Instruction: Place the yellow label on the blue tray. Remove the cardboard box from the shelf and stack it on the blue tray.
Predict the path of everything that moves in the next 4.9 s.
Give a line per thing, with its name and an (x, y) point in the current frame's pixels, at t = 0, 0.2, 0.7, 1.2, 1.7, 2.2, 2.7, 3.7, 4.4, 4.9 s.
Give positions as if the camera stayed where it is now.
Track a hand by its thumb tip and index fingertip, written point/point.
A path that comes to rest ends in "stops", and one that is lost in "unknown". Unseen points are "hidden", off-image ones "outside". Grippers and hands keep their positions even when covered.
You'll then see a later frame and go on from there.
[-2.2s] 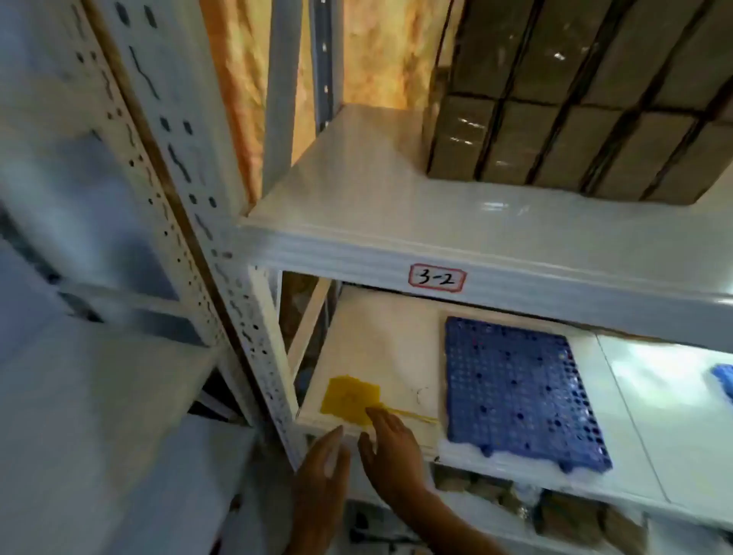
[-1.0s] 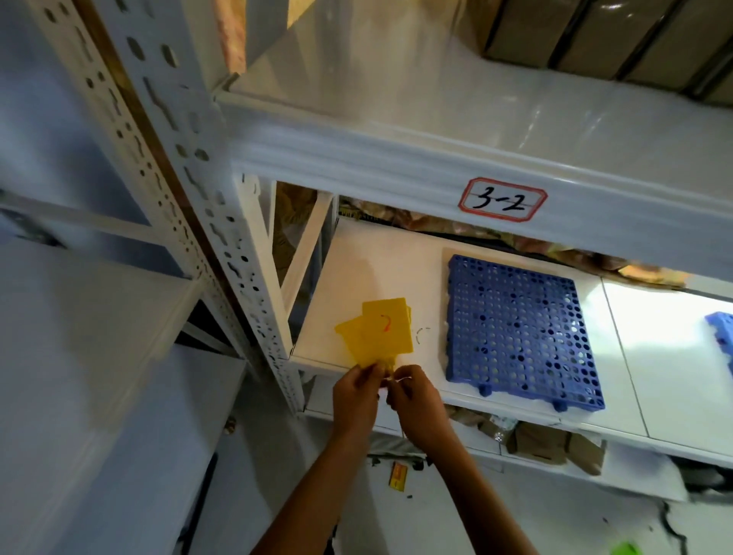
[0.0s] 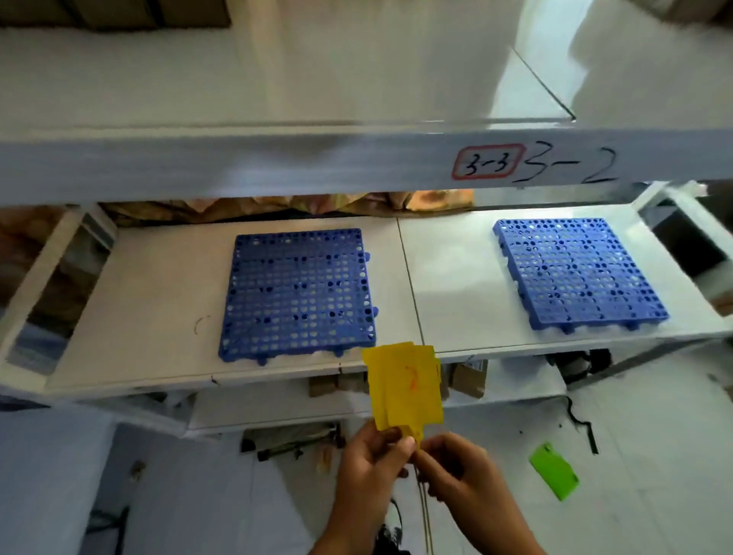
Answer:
yellow tag label marked 2: (409, 386) (463, 401) (532, 353) (567, 309) (554, 300) (560, 297) stops
yellow tag label marked 1: (376, 383) (421, 397) (507, 358) (549, 366) (551, 362) (520, 358) (342, 385) (258, 333) stops
left hand: (412, 447)/(407, 427) (459, 460)/(450, 446) (554, 402)/(544, 391) (591, 396)/(579, 392) (597, 393)/(582, 386) (569, 382)/(555, 376) (393, 395)/(386, 400) (265, 406)/(260, 397) (247, 358)/(239, 332) unknown
right hand: (409, 452)/(416, 466) (447, 471)/(456, 484) (565, 405)/(563, 407) (615, 308)/(612, 313) (601, 299)/(596, 296) (588, 361)/(583, 357) (403, 407)/(395, 398) (298, 327)/(296, 327) (264, 353)/(285, 339) outside

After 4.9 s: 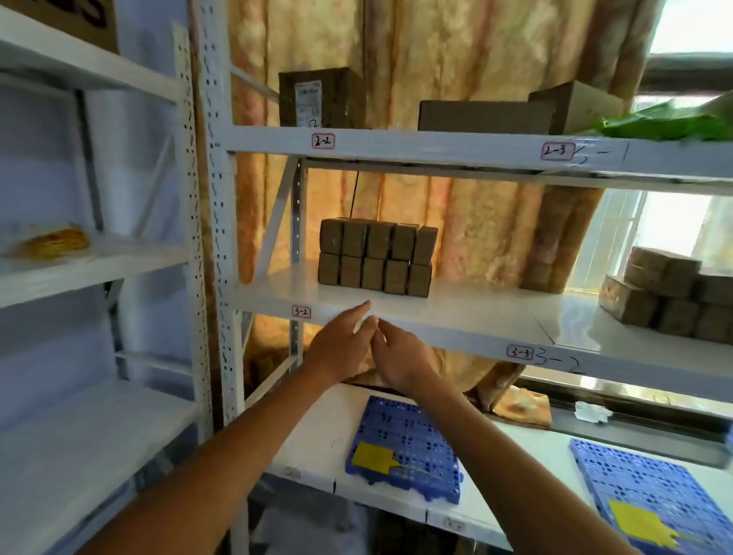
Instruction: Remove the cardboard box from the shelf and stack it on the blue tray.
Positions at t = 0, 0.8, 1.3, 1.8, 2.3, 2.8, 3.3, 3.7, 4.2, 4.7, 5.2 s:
small cardboard box: (331, 236) (335, 230) (332, 214) (334, 216) (361, 314) (367, 451) (350, 439) (369, 396) (374, 401) stops
small cardboard box: (355, 238) (355, 224) (347, 208) (359, 219) (419, 321) (425, 456) (390, 435) (390, 391) (390, 399) stops
left hand: (371, 316)/(369, 301) (326, 216)/(323, 219) (327, 205)/(330, 212) (342, 217)/(323, 209) (366, 330)/(339, 316) (358, 483)/(347, 464) (366, 456)/(339, 441) (378, 405)/(362, 397) (374, 403)/(367, 397) (371, 396)/(358, 397) (365, 370)/(358, 364)
right hand: (373, 324)/(370, 327) (330, 239)/(351, 216) (336, 218)/(345, 196) (348, 235)/(367, 215) (407, 358)/(436, 340) (438, 493)/(440, 493) (375, 457)/(392, 445) (379, 399)/(389, 395) (393, 403)/(398, 396) (394, 402)/(407, 399) (385, 390)/(390, 386)

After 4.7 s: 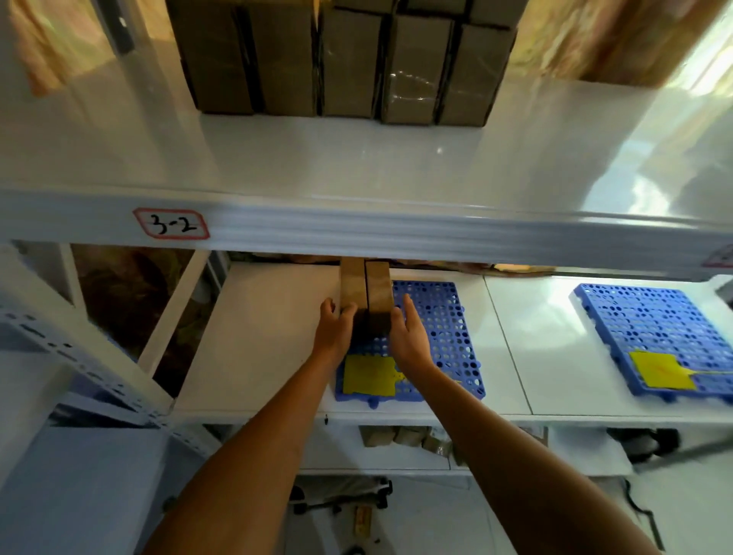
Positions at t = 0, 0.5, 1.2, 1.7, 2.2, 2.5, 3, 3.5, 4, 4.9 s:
small cardboard box: (213, 57) (213, 57) (213, 57) (213, 57) (187, 28) (160, 14) (58, 133) (428, 465) (460, 325) (405, 292)
small cardboard box: (284, 59) (284, 59) (284, 59) (284, 59) (254, 47) (239, 39) (279, 112) (486, 454) (487, 331) (427, 300)
left hand: (356, 303)/(333, 299) (379, 330)/(350, 299) (207, 108)/(189, 70) outside/(201, 18) outside/(174, 35) outside/(160, 16) (48, 263)/outside (446, 533)/(415, 494) (468, 350)/(455, 345) (364, 301)/(342, 286)
right hand: (395, 307)/(407, 294) (422, 352)/(417, 328) (298, 212)/(334, 143) (239, 70)/outside outside/(278, 17) outside (251, 292)/(302, 142) outside/(522, 499) (474, 356)/(496, 341) (434, 302)/(438, 294)

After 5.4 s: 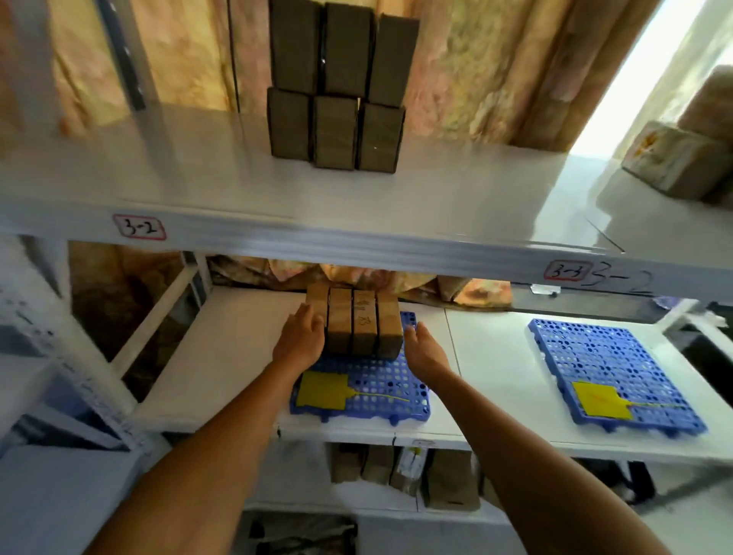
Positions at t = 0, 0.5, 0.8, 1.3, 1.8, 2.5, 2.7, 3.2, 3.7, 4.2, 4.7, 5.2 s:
small cardboard box: (294, 46) (294, 46) (294, 46) (294, 46) (299, 36) (292, 36) outside outside (332, 112) (364, 540) (336, 362) (299, 304)
small cardboard box: (347, 50) (347, 50) (347, 50) (347, 50) (347, 27) (334, 42) outside outside (455, 139) (423, 529) (419, 367) (421, 318)
small cardboard box with yellow sticker: (393, 61) (393, 61) (393, 61) (393, 61) (428, 59) (444, 149) stops
left hand: (318, 313)/(310, 307) (353, 353)/(343, 321) (346, 345)/(329, 294) (273, 87)/(305, 102) outside/(296, 22) outside/(285, 20) outside (225, 11)/outside (299, 149)/(310, 94) outside/(365, 546) (337, 378)/(333, 365) (294, 305)/(298, 303)
right hand: (409, 328)/(412, 332) (420, 376)/(418, 352) (404, 372)/(400, 349) (302, 122)/(319, 104) (322, 50)/(352, 17) outside outside (385, 42)/outside (469, 198)/(487, 133) outside/(440, 522) (419, 376)/(430, 368) (417, 325)/(427, 325)

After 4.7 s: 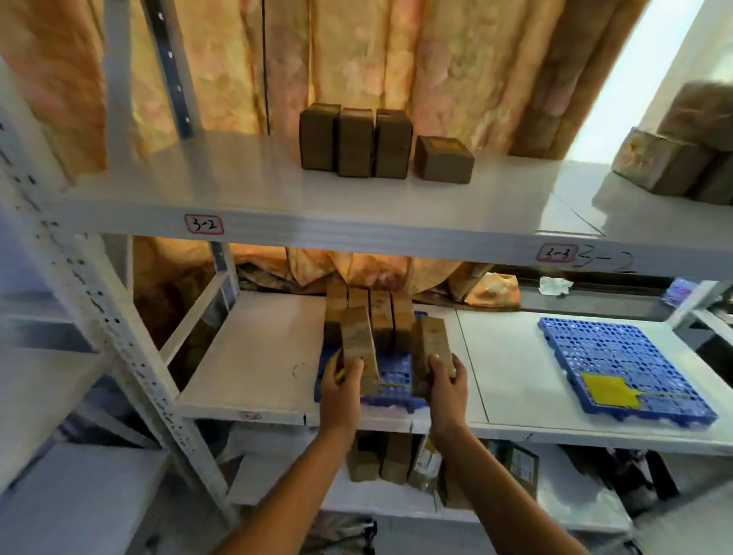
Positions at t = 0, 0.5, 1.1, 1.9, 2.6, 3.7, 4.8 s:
small cardboard box: (359, 347) (323, 298) (341, 300) stops
small cardboard box: (433, 351) (434, 315) (426, 321) stops
small cardboard box: (320, 137) (320, 137) (320, 137) (320, 137) (320, 137) (323, 120) (363, 353)
small cardboard box: (356, 143) (356, 143) (356, 143) (356, 143) (356, 143) (351, 128) (418, 354)
left hand: (360, 359)/(355, 349) (319, 299)/(322, 298) (331, 283)/(329, 286) (329, 294)/(322, 290) (348, 222)/(334, 199) (309, 108)/(307, 117) (368, 387)/(350, 383)
right hand: (433, 358)/(443, 353) (430, 319)/(440, 321) (447, 332)/(450, 334) (421, 313)/(416, 316) (403, 233)/(412, 220) (359, 110)/(365, 121) (424, 391)/(440, 385)

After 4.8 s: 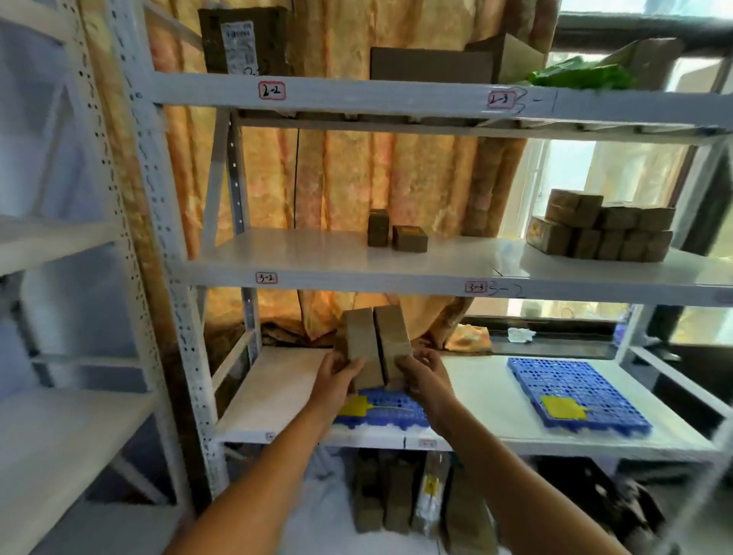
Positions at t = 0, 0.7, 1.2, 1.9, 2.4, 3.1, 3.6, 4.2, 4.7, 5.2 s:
small cardboard box with yellow sticker: (410, 238) (410, 238) (410, 238) (410, 238) (410, 238) (410, 238) (410, 238) (405, 232) (398, 227) (433, 284)
small cardboard box: (362, 347) (376, 335) (376, 338) (366, 342) stops
small cardboard box: (378, 228) (378, 228) (378, 228) (378, 228) (378, 228) (378, 228) (378, 228) (379, 220) (366, 216) (381, 273)
left hand: (365, 360)/(355, 361) (373, 340)/(370, 343) (378, 341)/(366, 334) (337, 332)/(334, 336) (331, 363)/(331, 369) (394, 311)/(384, 302) (367, 236)/(362, 236) (386, 212)/(376, 224) (386, 229)/(373, 226) (380, 303)/(380, 293)
right hand: (397, 359)/(407, 359) (398, 338)/(404, 345) (397, 336)/(398, 343) (398, 334)/(392, 337) (409, 360)/(407, 369) (431, 324)/(430, 323) (412, 253)/(424, 245) (402, 230)/(411, 237) (403, 237)/(413, 230) (442, 301)/(448, 287)

